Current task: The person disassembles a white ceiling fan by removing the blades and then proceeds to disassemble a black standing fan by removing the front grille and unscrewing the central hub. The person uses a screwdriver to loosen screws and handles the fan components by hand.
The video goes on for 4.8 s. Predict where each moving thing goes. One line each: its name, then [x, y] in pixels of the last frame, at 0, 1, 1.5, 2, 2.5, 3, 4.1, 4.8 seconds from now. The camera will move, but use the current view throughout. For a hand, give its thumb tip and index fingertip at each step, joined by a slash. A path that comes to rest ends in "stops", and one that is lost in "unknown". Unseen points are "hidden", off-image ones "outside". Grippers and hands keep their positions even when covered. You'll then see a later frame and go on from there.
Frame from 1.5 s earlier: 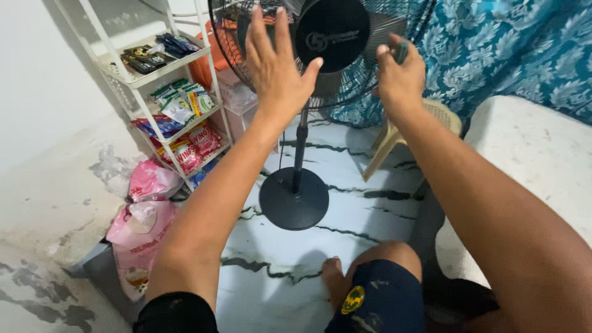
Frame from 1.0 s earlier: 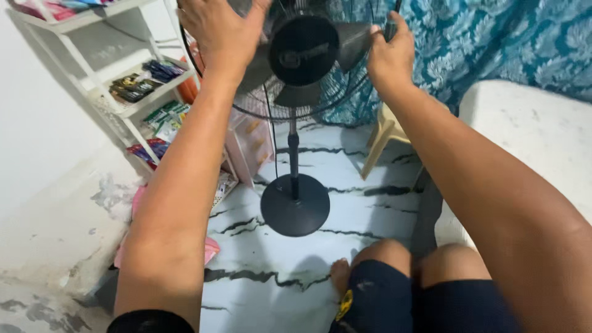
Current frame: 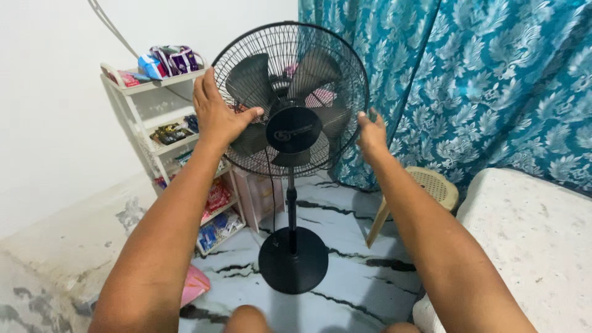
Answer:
black standing fan: [293, 145] [287, 152] [284, 149] [284, 151] [282, 153] [287, 147] [286, 144] [280, 151]
dark green-handled screwdriver: [371, 117] [368, 125] [369, 127] [369, 129] [367, 130] [370, 128] [332, 180] [327, 183]
left hand: [261, 111]/[208, 66] [249, 123]/[196, 75] [241, 108]/[200, 81] [244, 107]/[221, 100] [233, 105]/[192, 76] [199, 94]/[192, 86] [265, 177]/[266, 176] [292, 168]/[289, 162]
right hand: [362, 114]/[371, 109] [360, 122]/[362, 108] [359, 123]/[364, 113] [358, 122]/[363, 112] [356, 125]/[358, 114] [357, 124]/[359, 115] [339, 153]/[334, 153] [341, 156]/[330, 156]

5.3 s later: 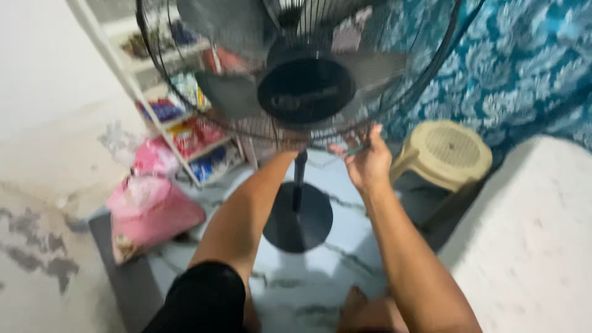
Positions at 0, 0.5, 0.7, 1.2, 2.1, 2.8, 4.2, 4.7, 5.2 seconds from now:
black standing fan: [305, 107] [311, 161] [319, 171] [325, 183] [335, 153] [336, 197] [326, 230] [331, 219] [337, 217]
dark green-handled screwdriver: [352, 151] [357, 214] [363, 225] [364, 247] [361, 264] [384, 277] [386, 279] [344, 299] [348, 299]
left hand: [302, 125]/[299, 116] [310, 168]/[309, 156] [314, 174]/[313, 162] [319, 192]/[319, 176] [314, 194]/[314, 187] [171, 190]/[186, 173] [170, 188]/[180, 174] [209, 212]/[214, 198] [218, 217]/[226, 205]
right hand: [380, 125]/[359, 121] [391, 187]/[366, 177] [399, 204]/[372, 188] [409, 234]/[376, 212] [411, 250]/[375, 234] [415, 261]/[383, 243] [337, 254]/[381, 235] [317, 278]/[349, 256] [324, 277]/[358, 262]

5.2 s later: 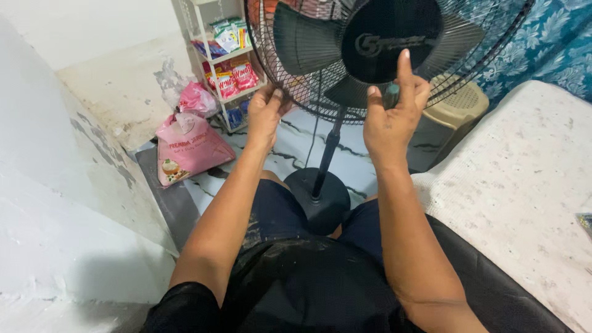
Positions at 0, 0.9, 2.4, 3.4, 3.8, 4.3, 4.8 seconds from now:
dark green-handled screwdriver: [391, 96] [386, 96] [385, 97] [379, 132] [363, 139] stops
left hand: [280, 91]/[285, 84] [277, 88]/[281, 86] [283, 90]/[294, 96] [266, 73]/[286, 89] [256, 66]/[283, 83] [261, 66]/[287, 83] [280, 89]/[288, 95]
right hand: [373, 91]/[403, 54] [367, 94]/[400, 54] [363, 97]/[400, 60] [381, 94]/[391, 107] [384, 102]/[372, 112] [385, 105]/[363, 114] [391, 102]/[365, 110]

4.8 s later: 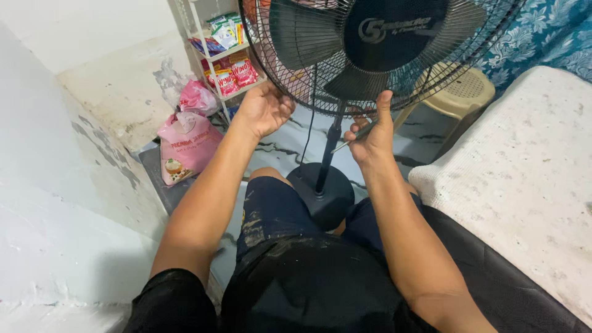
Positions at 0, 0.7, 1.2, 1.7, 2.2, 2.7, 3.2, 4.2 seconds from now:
black standing fan: [384, 51] [383, 49] [386, 48] [371, 51] [369, 47] [355, 54] [330, 50] [354, 48]
dark green-handled screwdriver: [361, 133] [361, 132] [363, 133] [353, 135] [353, 134] [357, 146] [403, 134] [475, 93]
left hand: [277, 84]/[286, 90] [274, 84]/[279, 88] [276, 91]/[285, 89] [268, 86]/[294, 103] [274, 91]/[294, 97] [266, 88]/[282, 91] [263, 82]/[277, 77] [382, 128]/[381, 122]
right hand: [392, 95]/[366, 104] [393, 94]/[366, 107] [396, 92]/[367, 103] [384, 97]/[358, 105] [383, 95]/[358, 102] [359, 114]/[355, 114] [413, 119]/[416, 106] [480, 75]/[492, 45]

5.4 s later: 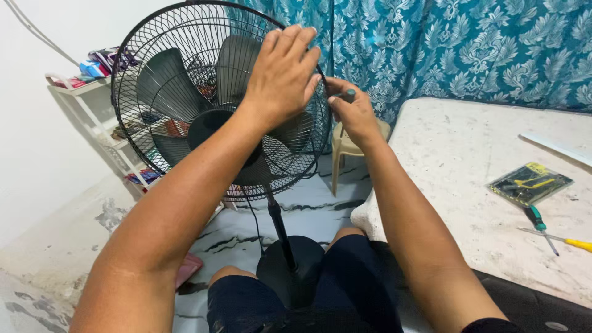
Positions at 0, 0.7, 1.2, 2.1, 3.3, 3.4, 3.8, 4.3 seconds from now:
dark green-handled screwdriver: [349, 96] [347, 101] [354, 99] [348, 121] [352, 125] [353, 125] [356, 126] [401, 148]
left hand: [318, 77]/[314, 49] [313, 83]/[310, 54] [314, 83]/[311, 56] [318, 82]/[310, 59] [322, 81]/[313, 62] [320, 79]/[312, 63] [326, 81]/[321, 68] [393, 130]/[393, 113]
right hand: [331, 99]/[327, 81] [330, 105]/[325, 97] [332, 98]/[331, 99] [333, 95]/[335, 100] [337, 97]/[337, 105] [338, 94]/[337, 104] [344, 92]/[346, 97] [391, 115]/[389, 122]

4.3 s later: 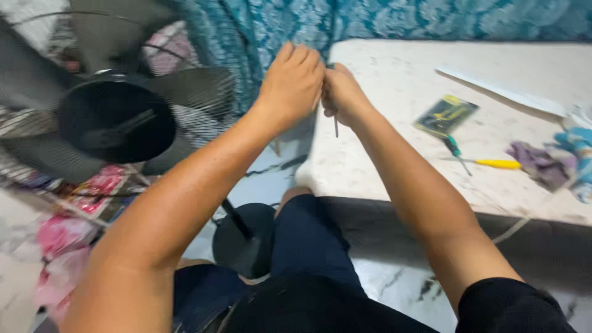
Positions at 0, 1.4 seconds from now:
dark green-handled screwdriver: [333, 105] [362, 130]
left hand: [320, 85]/[316, 66] [345, 136]/[348, 124]
right hand: [317, 68]/[316, 77] [355, 131]/[359, 127]

